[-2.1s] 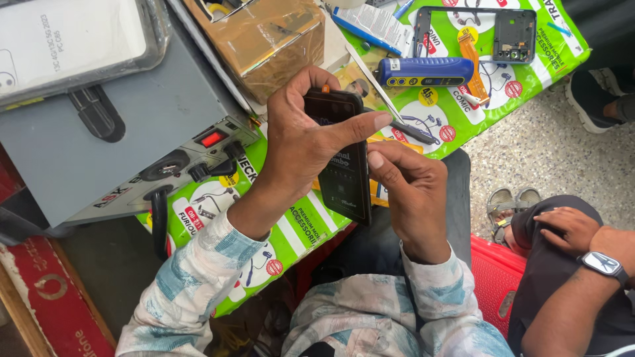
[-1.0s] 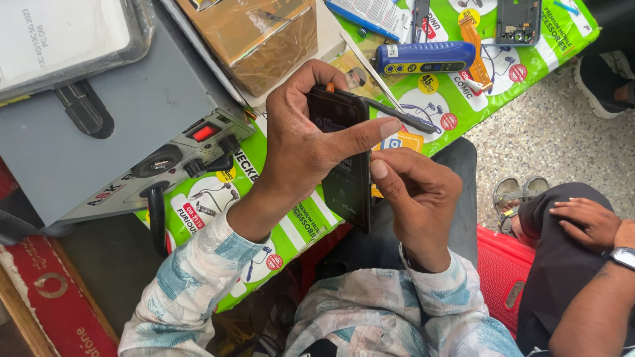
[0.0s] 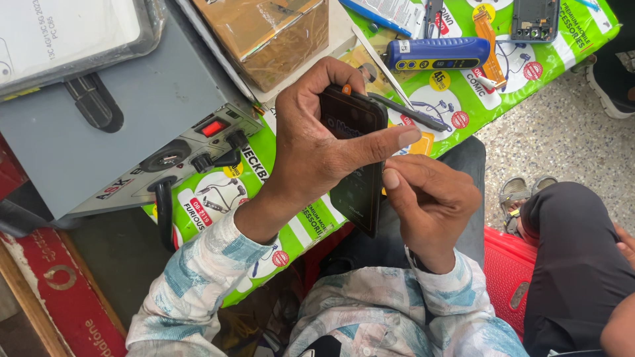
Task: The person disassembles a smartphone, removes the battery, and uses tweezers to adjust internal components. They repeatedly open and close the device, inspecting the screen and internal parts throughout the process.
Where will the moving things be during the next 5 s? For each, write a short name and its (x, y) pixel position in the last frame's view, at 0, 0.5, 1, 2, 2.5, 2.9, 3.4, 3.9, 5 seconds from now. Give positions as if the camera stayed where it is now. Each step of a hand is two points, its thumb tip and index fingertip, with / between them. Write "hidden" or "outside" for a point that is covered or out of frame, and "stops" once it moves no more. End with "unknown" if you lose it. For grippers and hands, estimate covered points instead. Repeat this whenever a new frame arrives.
left hand: (407, 138)/(358, 109) (407, 138)/(361, 105) (408, 132)/(362, 100) (403, 125)/(360, 95) (402, 126)/(359, 97) (405, 127)/(359, 99) (408, 130)/(362, 100) (410, 133)/(363, 100) (400, 116)/(357, 94)
right hand: (390, 172)/(389, 163) (389, 171)/(387, 163) (392, 167)/(388, 159) (388, 163)/(385, 153) (390, 164)/(384, 154) (392, 168)/(380, 154) (393, 170)/(381, 157) (394, 171)/(382, 160) (385, 158)/(373, 152)

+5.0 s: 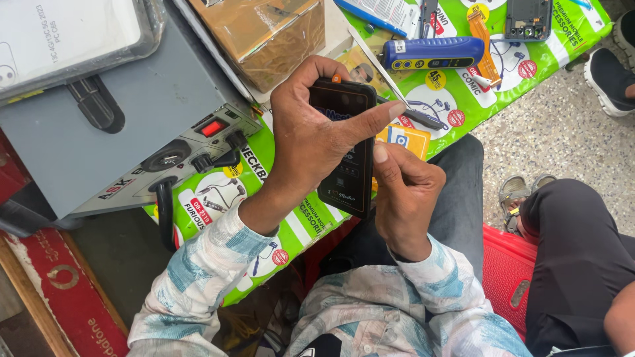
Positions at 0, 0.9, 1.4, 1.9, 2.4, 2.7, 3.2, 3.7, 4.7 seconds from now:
black smartphone: (346, 149) (342, 146) (341, 146) (343, 146) (342, 146) (329, 144) (331, 164) (332, 166) (326, 126)
left hand: (393, 112)/(352, 90) (390, 107)/(352, 86) (389, 106)/(353, 87) (390, 107)/(356, 88) (391, 107)/(355, 87) (377, 113)/(341, 91) (388, 147)/(358, 118) (392, 156)/(364, 122) (353, 79)/(321, 70)
right hand: (381, 154)/(369, 148) (378, 151)/(365, 145) (377, 151)/(364, 146) (378, 152)/(365, 146) (378, 152)/(363, 145) (363, 157)/(350, 149) (360, 186)/(356, 179) (361, 191)/(356, 182) (418, 96)/(424, 84)

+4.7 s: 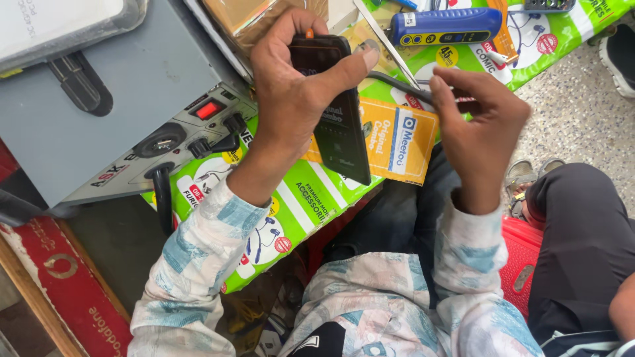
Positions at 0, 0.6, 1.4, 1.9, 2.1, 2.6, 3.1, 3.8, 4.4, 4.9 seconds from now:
black smartphone: (333, 109) (348, 112) (355, 120) stops
metal tweezers: (386, 43) (516, 41) (467, 141) stops
left hand: (365, 58)/(329, 48) (373, 67)/(335, 69) (383, 87)/(339, 82) (386, 89)/(340, 83) (387, 87)/(341, 81) (388, 86)/(341, 81) (391, 87)/(342, 82) (394, 84)/(344, 82) stops
right hand: (430, 79)/(437, 66) (463, 65)/(494, 47) (412, 131)/(455, 142) (411, 133)/(451, 143) (411, 132)/(451, 144) (412, 130)/(452, 140) (414, 127)/(452, 139) (414, 126)/(451, 137) stops

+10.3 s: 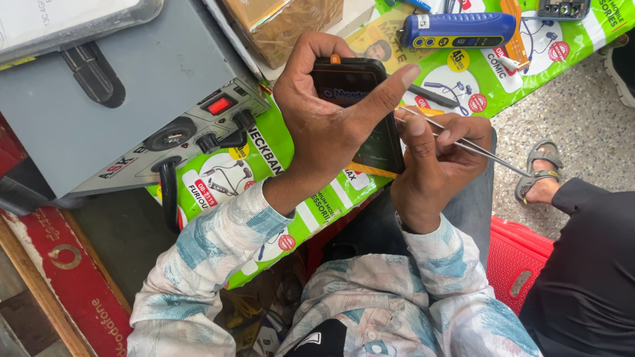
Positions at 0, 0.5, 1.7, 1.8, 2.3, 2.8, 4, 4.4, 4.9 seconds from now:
black smartphone: (361, 115) (384, 124) (388, 132) (386, 135) (387, 134) (388, 136) (393, 87) (350, 90) (344, 94)
metal tweezers: (466, 144) (475, 188) (467, 211) (461, 215) (461, 216) (459, 220) (414, 168) (586, 164) (541, 117)
silver and yellow phone battery: hidden (419, 134) (423, 138) (421, 140) (422, 140) (423, 141) (428, 106) (369, 112) (361, 121)
left hand: (404, 80)/(353, 76) (386, 175)/(373, 74) (381, 198)/(381, 144) (380, 194)/(381, 137) (378, 188)/(380, 139) (382, 199)/(389, 145) (391, 125)/outside (275, 30)/(364, 12) (232, 27)/(376, 21)
right hand: (421, 118)/(448, 133) (401, 151)/(470, 168) (415, 191)/(452, 200) (413, 200)/(444, 207) (410, 200)/(439, 210) (409, 206)/(437, 212) (390, 174)/(411, 180) (586, 145)/(590, 133) (494, 91)/(508, 90)

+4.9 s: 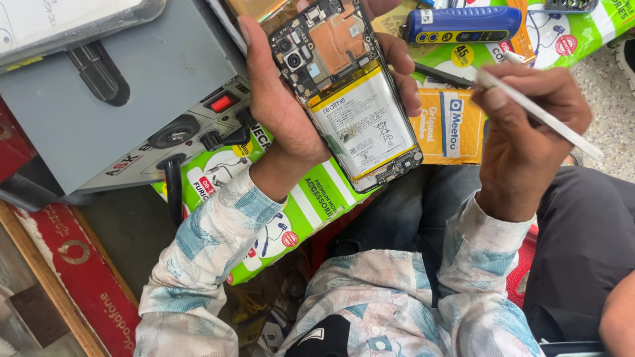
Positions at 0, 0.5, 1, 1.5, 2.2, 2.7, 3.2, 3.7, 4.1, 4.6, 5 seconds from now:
black smartphone: (344, 94) (348, 96) (349, 90) (349, 90) (342, 93) (352, 99) (385, 127) (401, 142) (399, 142) (398, 140) (352, 108)
metal tweezers: (541, 115) (452, 95) (358, 74) (358, 74) (358, 74) (358, 74) (358, 74) (358, 74) (358, 74) (358, 74) hidden
silver and yellow phone battery: (361, 121) (365, 128) (366, 118) (376, 110) (538, 73) (460, 90) (394, 105) (336, 118) (336, 118) (336, 118) hidden
left hand: (236, 32)/(375, 23) (248, 31)/(393, 36) (347, 56)/(383, 25) (354, 67)/(385, 36) (290, 29)/(378, 27) (262, 20)/(394, 19) (334, 51)/(436, 86) (378, 77)/(438, 130) (372, 72)/(449, 114) (368, 68)/(445, 107) (292, 22)/(396, 55)
right hand: (495, 90)/(508, 89) (408, 112)/(410, 101) (396, 145)/(416, 137) (372, 146)/(390, 145) (546, 70)/(566, 58) (384, 152)/(372, 127) (457, 120)/(484, 64) (391, 152)/(432, 86) (383, 147)/(428, 85) (380, 163)/(426, 76) (491, 105)/(521, 51)

